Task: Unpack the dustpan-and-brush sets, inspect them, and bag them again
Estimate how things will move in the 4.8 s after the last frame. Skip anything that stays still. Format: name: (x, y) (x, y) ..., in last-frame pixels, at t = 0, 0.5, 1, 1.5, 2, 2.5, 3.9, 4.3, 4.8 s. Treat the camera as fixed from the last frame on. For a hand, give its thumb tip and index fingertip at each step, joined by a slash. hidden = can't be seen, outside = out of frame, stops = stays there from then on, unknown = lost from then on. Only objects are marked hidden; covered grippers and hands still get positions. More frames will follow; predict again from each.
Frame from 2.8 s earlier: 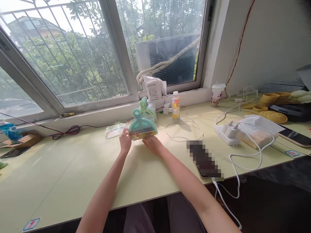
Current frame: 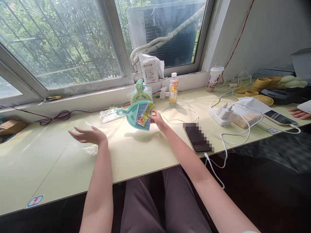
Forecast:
teal dustpan: (138, 113) (136, 117) (138, 122) (144, 125) (129, 130) (129, 131) (149, 127) (149, 128) (146, 123)
teal hand brush: (139, 115) (137, 118) (138, 123) (145, 125) (156, 128) (156, 129) (149, 128) (149, 128) (146, 124)
colorful label card: (145, 115) (145, 117) (186, 116) stops
clear plastic bag: (90, 144) (85, 148) stops
left hand: (93, 125)/(77, 126) (129, 121)/(131, 122) (125, 119)/(128, 122) (134, 118)/(136, 124) (119, 125)/(120, 128) (120, 125)/(120, 127) (135, 130)/(138, 125) (135, 130)/(140, 130) (136, 121)/(130, 110)
right hand: (146, 114)/(149, 113) (146, 116)/(148, 117) (157, 107)/(154, 114) (147, 113)/(147, 119) (155, 115)/(156, 119) (152, 120)/(155, 120) (143, 126)/(144, 126) (143, 127)/(144, 127) (143, 117)/(145, 116)

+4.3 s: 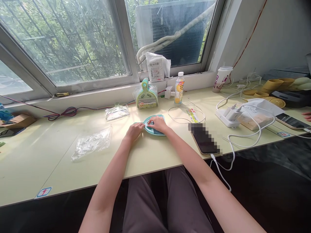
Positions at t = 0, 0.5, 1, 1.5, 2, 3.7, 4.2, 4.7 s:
teal dustpan: (154, 126) (151, 121) (147, 120) (143, 120) (142, 120) (143, 117) (143, 113) (150, 110)
teal hand brush: (154, 127) (152, 123) (148, 122) (144, 122) (143, 122) (144, 118) (144, 115) (150, 111)
colorful label card: (192, 116) (192, 116) (192, 116) (187, 115) (176, 113) (146, 122) (146, 118) (153, 115)
clear plastic bag: (92, 144) (92, 144) (92, 144) (92, 144) (92, 144) (92, 144) (92, 144) (105, 136)
left hand: (139, 128)/(145, 128) (141, 118)/(136, 108) (141, 119)/(142, 119) (136, 117)/(137, 118) (136, 118)/(136, 118) (140, 122)/(138, 115) (135, 118)/(135, 114) unknown
right hand: (147, 125)/(148, 125) (149, 115)/(150, 114) (172, 110)/(171, 106) (181, 113)/(179, 111) (178, 115)/(179, 113) (149, 115)/(151, 109) (148, 116)/(150, 115) (156, 114)/(158, 113)

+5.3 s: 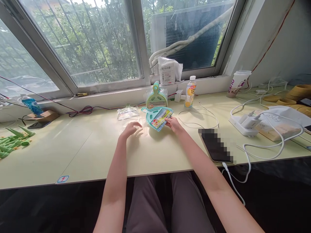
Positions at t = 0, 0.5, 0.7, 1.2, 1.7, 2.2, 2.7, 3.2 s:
teal dustpan: (157, 118) (156, 123) (155, 124) (153, 124) (152, 122) (151, 121) (151, 114) (153, 113)
teal hand brush: (158, 118) (157, 123) (156, 124) (154, 124) (153, 122) (152, 121) (152, 115) (154, 114)
colorful label card: (161, 119) (162, 123) (160, 125) (158, 126) (157, 123) (156, 123) (156, 118) (157, 118)
clear plastic bag: (132, 126) (129, 129) (129, 128) (127, 120) (129, 114) (132, 113) (131, 105) (150, 107)
left hand: (136, 131)/(142, 129) (137, 129)/(137, 128) (138, 128)/(137, 129) (130, 125)/(133, 118) (132, 122)/(136, 117) (137, 122)/(140, 114) (131, 114)/(123, 111) (148, 117)/(150, 115)
right hand: (164, 119)/(165, 117) (164, 123)/(163, 121) (163, 124)/(162, 122) (161, 124)/(160, 122) (159, 122)/(158, 119) (158, 121)/(158, 119) (158, 118)/(159, 116) (158, 116)/(160, 116)

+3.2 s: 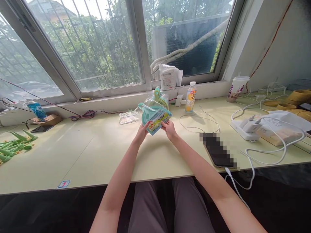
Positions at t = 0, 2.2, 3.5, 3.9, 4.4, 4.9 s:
teal dustpan: (155, 117) (151, 119) (153, 118) (149, 122) (154, 122) (160, 119)
teal hand brush: (155, 118) (152, 119) (154, 119) (150, 123) (154, 123) (161, 120)
colorful label card: (158, 122) (154, 124) (157, 125) (152, 128) (156, 129) (161, 124)
clear plastic bag: (153, 111) (151, 119) (154, 121) (149, 124) (154, 124) (160, 120)
left hand: (150, 121)/(152, 119) (141, 118)/(152, 117) (152, 126)/(150, 120) (145, 127)/(146, 125) (152, 129)/(152, 126) (157, 132)/(149, 116)
right hand: (159, 120)/(162, 120) (157, 123)/(157, 121) (160, 122)/(159, 123) (164, 123)/(161, 122) (165, 123)/(164, 119) (171, 122)/(170, 117)

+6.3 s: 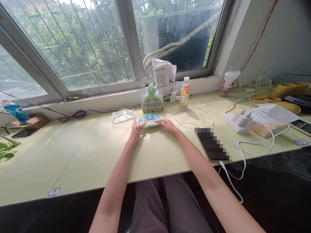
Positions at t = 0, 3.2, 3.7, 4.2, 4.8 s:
teal dustpan: (151, 120) (124, 112) stops
teal hand brush: (152, 119) (124, 113) stops
colorful label card: (152, 124) (126, 115) stops
clear plastic bag: (151, 120) (124, 113) stops
lime green dustpan: (152, 103) (152, 103) (155, 103) (158, 103) (148, 109)
lime green hand brush: (152, 104) (152, 104) (155, 104) (158, 105) (149, 110)
colorful label card: (153, 109) (153, 109) (156, 109) (159, 110) (155, 115)
clear plastic bag: (152, 102) (152, 102) (155, 102) (158, 103) (149, 110)
left hand: (146, 126)/(146, 122) (139, 107)/(136, 103) unknown

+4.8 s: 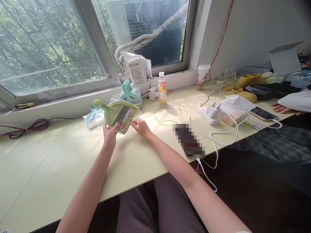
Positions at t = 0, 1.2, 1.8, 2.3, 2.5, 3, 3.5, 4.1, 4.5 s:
lime green dustpan: (118, 114) (132, 115) (122, 125) (129, 129) (128, 128) (126, 120) (127, 128) (119, 135) (119, 136)
lime green hand brush: (121, 115) (135, 116) (123, 126) (130, 131) (129, 129) (128, 119) (131, 129) (151, 130) (152, 130)
colorful label card: (127, 119) (138, 120) (142, 113) (168, 119) stops
clear plastic bag: (119, 115) hidden (63, 154) stops
right hand: (129, 123)/(130, 127) (140, 117)/(144, 115) (146, 112)/(141, 118) (165, 112)/(160, 112) (144, 112)/(141, 114) (126, 122)/(128, 120) (127, 121)/(132, 121) (145, 124)/(148, 122) (146, 125)/(149, 123)

